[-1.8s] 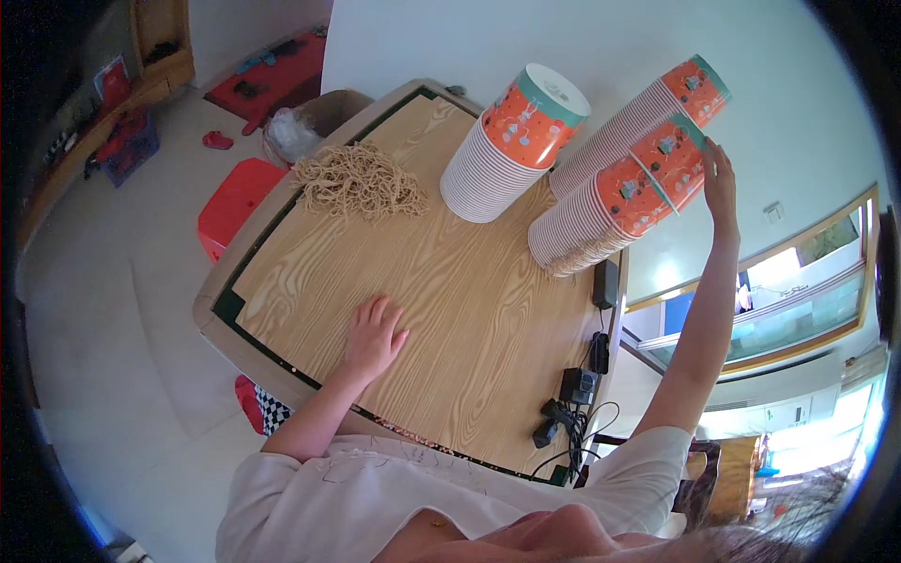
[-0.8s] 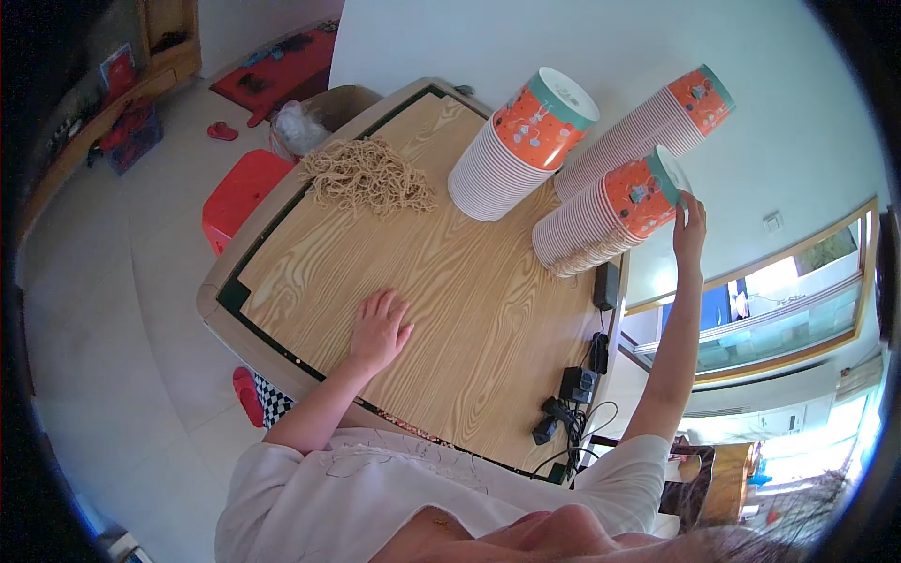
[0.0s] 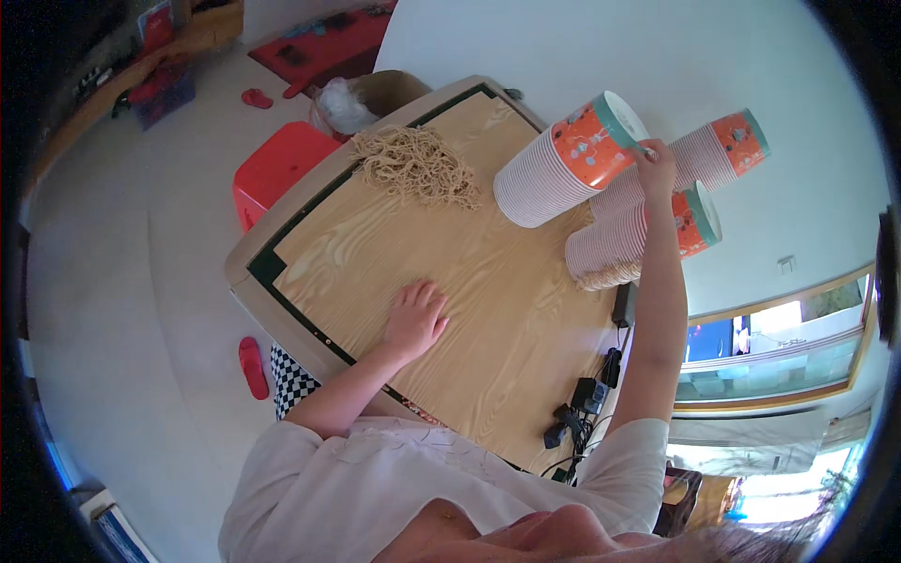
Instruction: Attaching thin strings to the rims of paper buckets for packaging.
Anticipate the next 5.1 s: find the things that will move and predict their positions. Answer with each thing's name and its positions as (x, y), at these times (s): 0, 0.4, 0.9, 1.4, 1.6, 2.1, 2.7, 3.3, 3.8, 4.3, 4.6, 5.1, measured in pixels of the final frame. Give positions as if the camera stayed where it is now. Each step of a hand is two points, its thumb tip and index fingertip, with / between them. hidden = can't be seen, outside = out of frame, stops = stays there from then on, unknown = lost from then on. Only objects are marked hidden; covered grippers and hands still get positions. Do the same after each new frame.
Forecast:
orange paper bucket: (598, 139) (608, 135) (603, 140) (605, 141) (607, 141) (710, 150) (455, 330) (463, 342) (465, 348) (469, 345) (469, 341) (470, 337)
left hand: (446, 320)/(443, 297) (451, 316)/(450, 292) (563, 213)/(570, 191) (565, 205)/(573, 186) (563, 206)/(570, 192) (525, 230)/(527, 210) (394, 319)/(405, 294) (405, 313)/(406, 290) (392, 215)/(389, 211) (386, 346)/(384, 341) (378, 364)/(367, 363) (386, 364)/(369, 363)
right hand: (632, 149)/(642, 145) (646, 146)/(653, 141) (640, 146)/(644, 146) (639, 148)/(645, 147) (642, 145)/(647, 143) (747, 207)/(747, 200) (480, 342)/(477, 326) (485, 335)/(482, 328) (494, 319)/(497, 315) (497, 318)/(502, 314) (502, 318)/(502, 314) (507, 319)/(501, 317)

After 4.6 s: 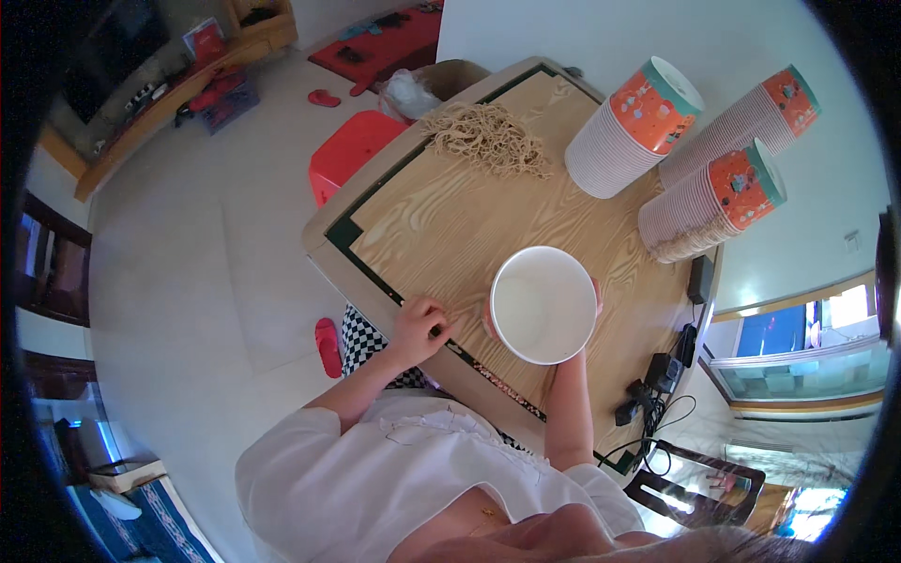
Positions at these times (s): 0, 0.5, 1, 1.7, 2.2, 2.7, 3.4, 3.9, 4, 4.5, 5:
thin tan string: hidden hidden hidden (472, 200) (535, 237) (543, 253) (586, 268) (589, 278) (590, 279) (581, 279) (578, 276)
left hand: (450, 329)/(439, 328) (458, 328)/(441, 327) (457, 323)/(443, 321) (478, 228)/(472, 225) (532, 231)/(530, 231) (545, 257)/(543, 254) (591, 277)/(586, 270) (586, 284)/(584, 278) (584, 284)/(583, 278) (568, 279)/(564, 276) (566, 281)/(561, 279)
right hand: (575, 284)/(575, 280) (580, 286)/(574, 284) (575, 283)/(573, 282) (573, 286)/(572, 285) (560, 249)/(560, 213) (577, 272)/(587, 239) (591, 276)/(590, 273) (596, 282)/(587, 292) (596, 282)/(588, 294) (598, 281)/(595, 280) (581, 286)/(576, 279)

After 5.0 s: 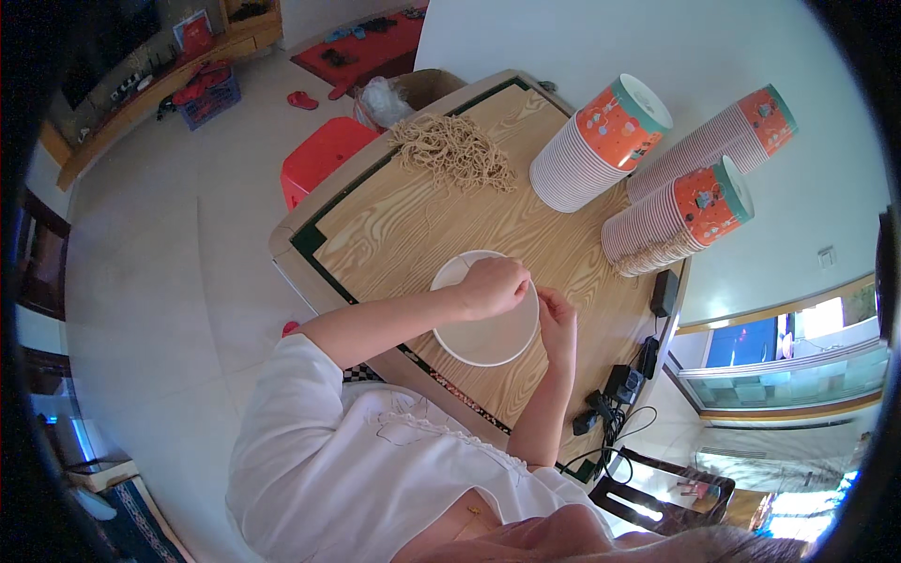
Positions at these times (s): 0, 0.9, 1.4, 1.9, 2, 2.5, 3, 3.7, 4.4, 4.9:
orange paper bucket: (486, 318) (485, 316) (481, 347) (489, 335) (489, 333) (494, 314) (495, 334) (504, 314) stops
thin tan string: (534, 289) (535, 282) (534, 313) (534, 325) (532, 323) (520, 291) (538, 325) (547, 305) stops
left hand: (521, 293)/(516, 291) (524, 282)/(528, 274) (522, 309)/(513, 303) (541, 318)/(536, 324) (539, 317)/(533, 322) (517, 297)/(517, 292) (524, 317)/(526, 316) (537, 299)/(551, 305) (541, 303)/(545, 299) (540, 306)/(541, 302)
right hand: (537, 298)/(532, 291) (543, 295)/(539, 295) (554, 302)/(551, 301) (564, 306)/(552, 305) (555, 307)/(546, 305) (549, 315)/(552, 310) (537, 323)/(541, 319) (555, 314)/(560, 309) (545, 307)/(553, 302) (551, 300)/(555, 297)

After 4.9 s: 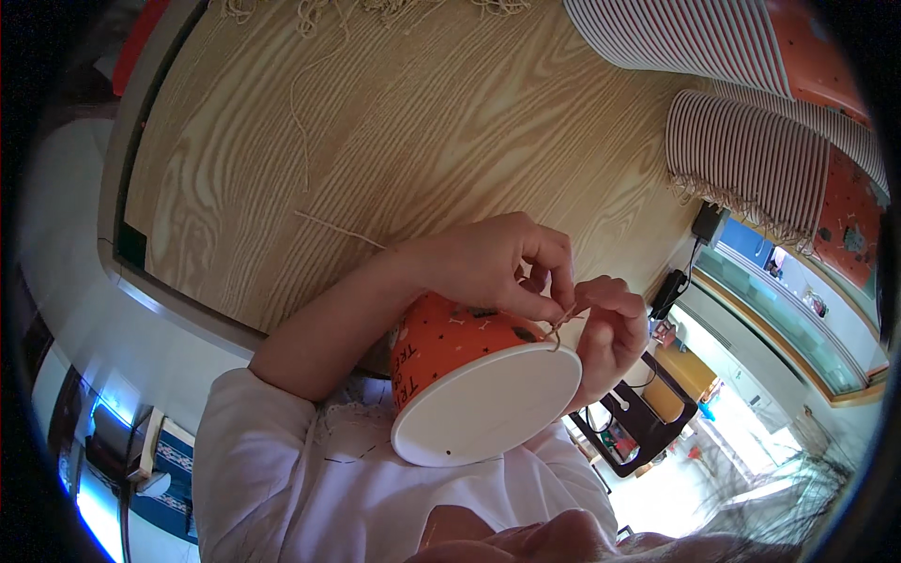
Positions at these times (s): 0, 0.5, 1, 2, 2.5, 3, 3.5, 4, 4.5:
thin tan string: (559, 322) (554, 323) (545, 315) (539, 281) (540, 280) (545, 290) (553, 293) (551, 265) (544, 259)
left hand: (552, 323)/(556, 312) (549, 319)/(553, 303) (551, 305)/(557, 295) (534, 259)/(532, 246) (529, 268)/(536, 242) (530, 303)/(539, 283) (534, 295)/(537, 281) (522, 265)/(521, 255) (530, 263)/(533, 252)
right hand: (576, 323)/(584, 306) (552, 322)/(566, 306) (605, 391)/(571, 335) (552, 296)/(573, 280) (538, 316)/(547, 303) (541, 316)/(554, 299) (548, 316)/(565, 302) (549, 293)/(568, 276) (535, 268)/(546, 249)

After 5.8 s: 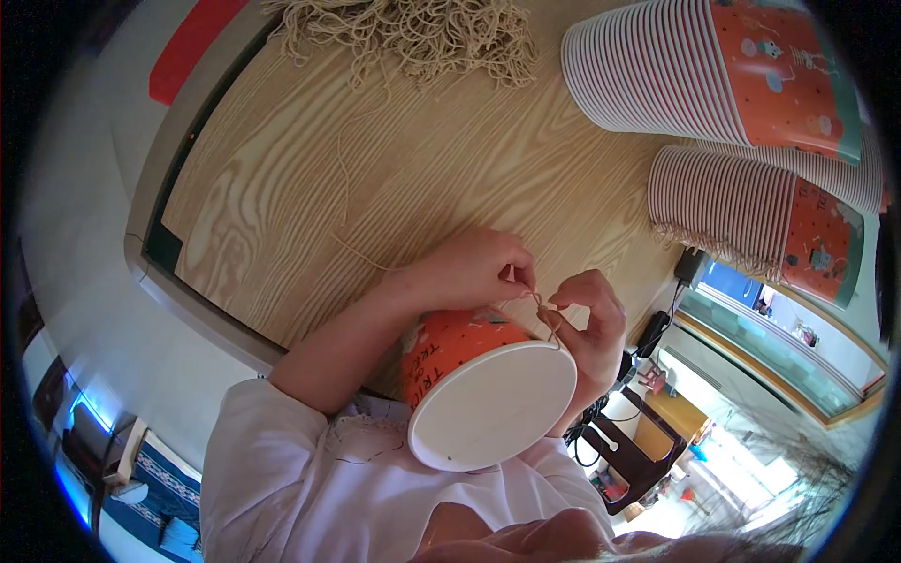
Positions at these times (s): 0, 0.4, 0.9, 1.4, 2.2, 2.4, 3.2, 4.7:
thin tan string: (538, 301) (539, 288) (540, 295) (541, 299) (544, 308) (548, 317) (541, 308) (544, 341)
left hand: (523, 296)/(522, 287) (527, 279)/(522, 273) (527, 277)/(525, 272) (529, 279)/(526, 273) (536, 304)/(538, 293) (536, 316)/(543, 305) (527, 301)/(529, 293) (526, 329)/(528, 322)
right hand: (540, 311)/(555, 294) (535, 310)/(551, 290) (543, 333)/(548, 320) (544, 335)/(547, 323) (540, 321)/(547, 303) (542, 323)/(551, 309) (544, 330)/(547, 316) (544, 394)/(546, 374)

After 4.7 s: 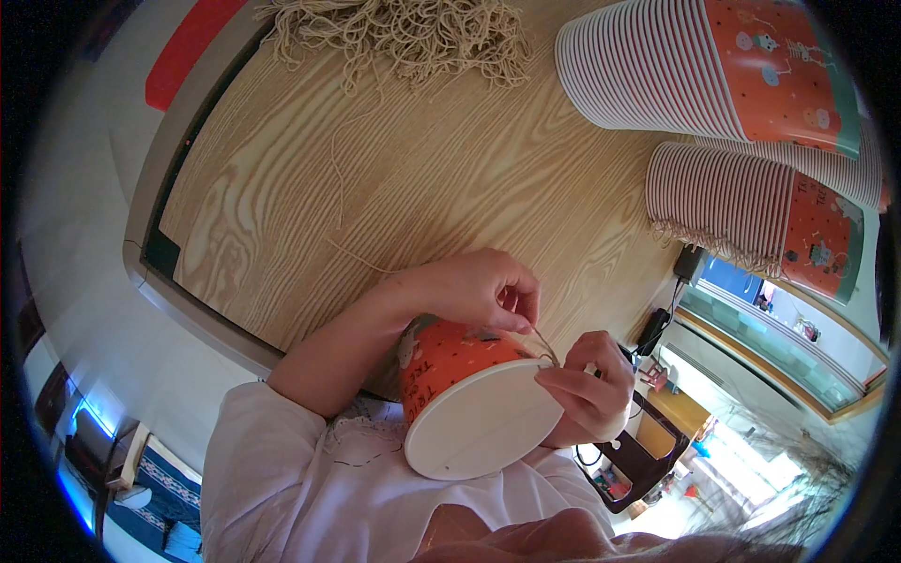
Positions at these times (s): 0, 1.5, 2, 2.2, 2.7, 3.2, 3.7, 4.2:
orange paper bucket: (479, 398) (468, 397) (471, 399) (474, 396) (472, 397) (471, 397) (467, 391) (477, 417)
thin tan string: (543, 342) (526, 337) (520, 339) (527, 339) (524, 336) (524, 328) (517, 308) (525, 351)
left hand: (525, 331)/(527, 323) (527, 326)/(527, 316) (510, 332)/(509, 320) (511, 336)/(510, 321) (512, 328)/(515, 314) (514, 319)/(514, 307) (504, 305)/(518, 287) (468, 374)/(466, 356)
right hand: (543, 396)/(545, 375) (530, 364)/(530, 353) (526, 352)/(525, 341) (548, 337)/(551, 326) (524, 338)/(521, 321) (538, 368)/(531, 349) (652, 382)/(669, 363) (580, 366)/(581, 342)

